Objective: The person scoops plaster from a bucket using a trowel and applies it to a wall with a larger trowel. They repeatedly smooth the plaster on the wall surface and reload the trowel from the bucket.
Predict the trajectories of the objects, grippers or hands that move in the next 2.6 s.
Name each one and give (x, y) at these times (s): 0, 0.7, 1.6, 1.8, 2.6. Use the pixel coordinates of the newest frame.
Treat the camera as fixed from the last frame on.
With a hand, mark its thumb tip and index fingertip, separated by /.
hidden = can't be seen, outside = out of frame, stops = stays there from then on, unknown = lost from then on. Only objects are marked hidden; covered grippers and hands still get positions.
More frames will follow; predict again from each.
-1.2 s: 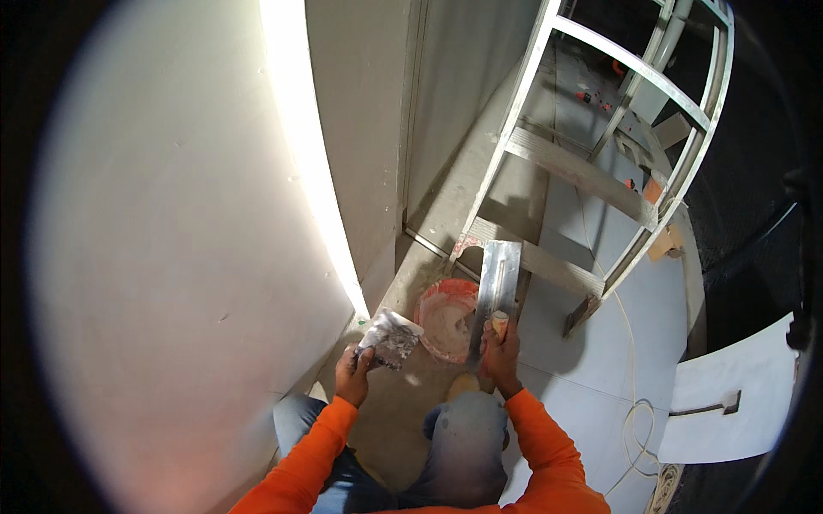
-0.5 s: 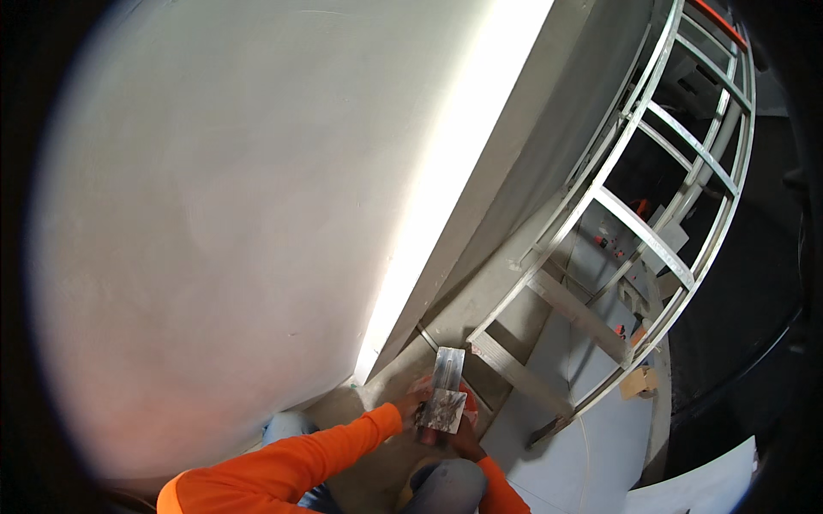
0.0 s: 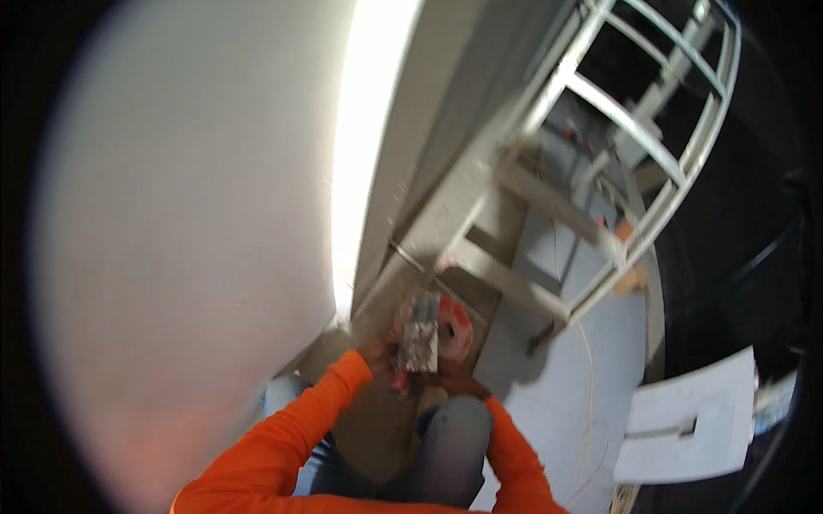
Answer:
large rectangular steel trowel: (419, 337) (389, 342) (385, 351) (392, 345) (380, 345)
wide plaster-stained putty knife: (417, 347) (379, 361) (384, 379) (391, 377) (392, 376)
small dark scraper: (450, 330) (450, 330) hidden hidden (426, 356)
left hand: (398, 328)/(412, 330) (365, 340)/(380, 341) (374, 353)/(383, 351) (380, 351)/(389, 350) (379, 354)/(383, 356)
right hand: (420, 379)/(414, 360) (466, 354)/(460, 353) (444, 338)/(444, 331) (434, 334)/(434, 327) (420, 354)/(422, 354)

